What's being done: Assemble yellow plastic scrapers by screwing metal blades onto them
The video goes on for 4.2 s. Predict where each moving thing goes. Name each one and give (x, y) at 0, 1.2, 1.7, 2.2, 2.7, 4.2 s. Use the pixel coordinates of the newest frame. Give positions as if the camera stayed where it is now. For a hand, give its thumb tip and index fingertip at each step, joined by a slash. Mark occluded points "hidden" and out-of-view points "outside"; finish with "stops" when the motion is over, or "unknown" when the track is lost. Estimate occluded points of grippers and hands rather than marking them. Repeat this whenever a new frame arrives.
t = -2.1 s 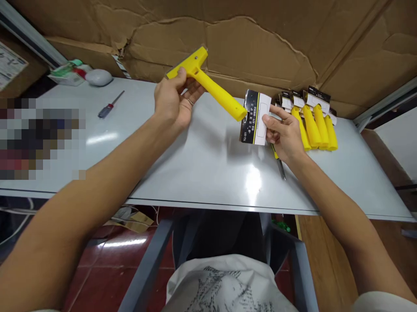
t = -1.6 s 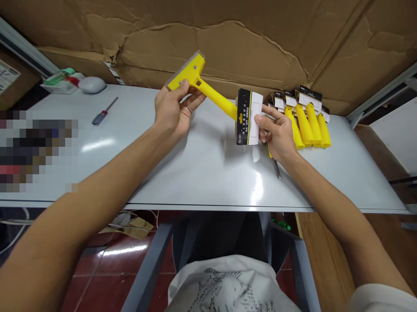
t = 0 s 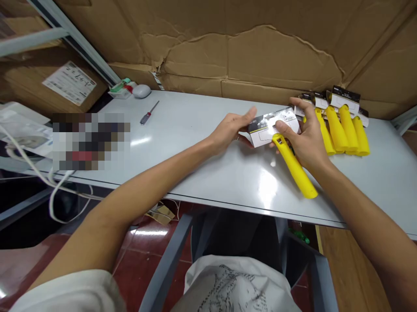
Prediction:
yellow plastic scraper: (287, 154) (353, 122) (339, 122) (321, 119) (303, 116) (282, 113)
black and white card sleeve: (272, 127) (351, 91) (338, 98) (320, 98) (301, 99) (285, 92)
green and yellow screwdriver: (305, 168) (305, 168) (305, 168) (306, 158) (280, 171) (266, 165)
bunch of sleeved yellow scrapers: (335, 127) (335, 127) (335, 127) (318, 125) (301, 123) (275, 117)
left hand: (266, 108)/(260, 133) (260, 129)/(259, 124) (265, 151)/(274, 149) (282, 148)/(295, 149) (265, 171)/(265, 165) (263, 141)/(269, 111)
right hand: (272, 121)/(288, 100) (353, 82)/(356, 81) (344, 98)/(358, 87) unknown

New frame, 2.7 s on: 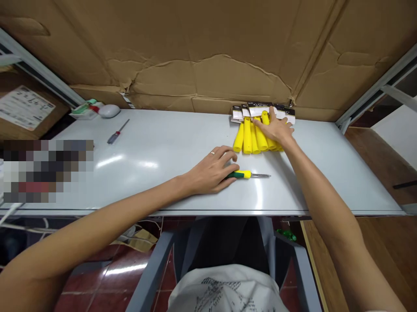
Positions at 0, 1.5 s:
yellow plastic scraper: (267, 124) (247, 123)
black and white card sleeve: (263, 110) (247, 105)
bunch of sleeved yellow scrapers: (257, 131) (236, 128)
left hand: (236, 176)/(236, 170) (236, 149)/(237, 122)
right hand: (253, 120)/(275, 107) (238, 128)/(246, 115)

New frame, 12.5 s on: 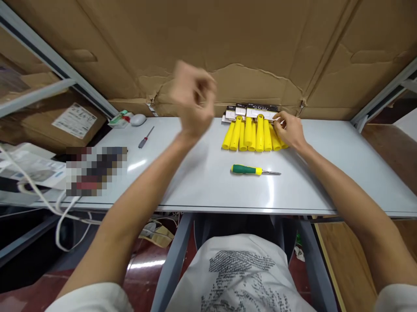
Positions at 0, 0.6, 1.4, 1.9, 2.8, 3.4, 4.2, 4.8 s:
yellow plastic scraper: (260, 132) (260, 127) (258, 122) (258, 129) (256, 133) (262, 161) (239, 133) (236, 128)
black and white card sleeve: (261, 112) (259, 110) (236, 120) (239, 130) (244, 136) (251, 161) (266, 135) (269, 129)
bunch of sleeved yellow scrapers: (250, 130) (249, 132) (238, 131) stops
right hand: (276, 125)/(271, 121) (262, 144)/(256, 134) (282, 128)/(276, 122) (282, 134)/(277, 128) (287, 130)/(276, 129) (261, 157)/(255, 139) (281, 125)/(283, 137) (266, 139)/(275, 132)

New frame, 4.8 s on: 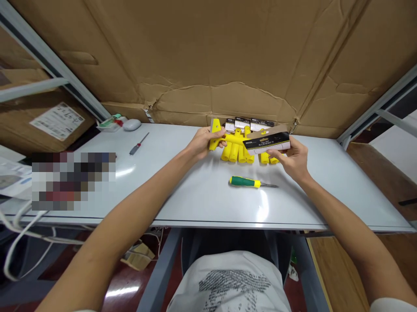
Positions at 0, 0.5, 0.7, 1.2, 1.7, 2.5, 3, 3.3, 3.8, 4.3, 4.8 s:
yellow plastic scraper: (236, 140) (229, 119) (242, 134) (253, 151) (263, 145) (277, 148) (259, 167) (267, 165) (250, 144) (198, 137) (204, 138)
black and white card sleeve: (267, 142) (271, 138) (275, 140) (245, 159) (252, 150) (225, 115) (260, 151) (270, 142) (284, 134) (322, 129) (306, 139)
left hand: (232, 130)/(224, 133) (217, 116)/(213, 118) (226, 127)/(223, 122) (238, 137)/(238, 140) (247, 148)/(246, 142) (218, 125)/(217, 118) (256, 156)/(245, 155) (258, 166)/(265, 154) (254, 159)/(253, 140) (206, 135)/(200, 126) (209, 141)/(208, 132)
right hand: (266, 152)/(273, 146) (267, 145)/(279, 132) (271, 141)/(282, 125) (253, 167)/(248, 155) (256, 162)/(260, 148) (267, 144)/(272, 139) (257, 157)/(266, 166) (268, 146)/(271, 157) (277, 139)/(275, 148) (318, 133)/(323, 132) (312, 135)/(314, 140)

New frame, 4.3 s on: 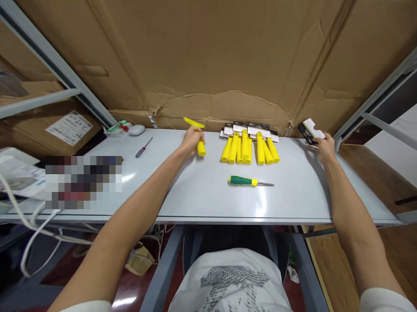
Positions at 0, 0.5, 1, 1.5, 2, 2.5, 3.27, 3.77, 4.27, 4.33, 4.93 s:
yellow plastic scraper: (199, 141) (205, 142) (205, 143) stops
black and white card sleeve: (311, 132) (298, 141) (295, 142) stops
yellow plastic scraper: (261, 148) (261, 148) (261, 148) (266, 138) (254, 148) (253, 156) (207, 121) (200, 132) (194, 142) stops
black and white card sleeve: (259, 130) (259, 130) (259, 130) (259, 125) (239, 143) (246, 151) (308, 128) (311, 137) (308, 135) (303, 136) (299, 139)
left hand: (206, 139)/(200, 131) (209, 145)/(208, 137) (217, 137)/(218, 138) (231, 147)/(233, 145) (236, 139)/(232, 137) (240, 142)/(232, 144) (186, 123)/(185, 123) unknown
right hand: (311, 136)/(315, 134) (305, 138)/(307, 142) (277, 140)/(277, 135) (266, 148)/(263, 138) (260, 159)/(253, 147) (246, 169)/(252, 133) (307, 124)/(313, 122) (304, 137)/(306, 135) (309, 142)/(316, 130) (309, 143)/(318, 129) (307, 136)/(309, 137)

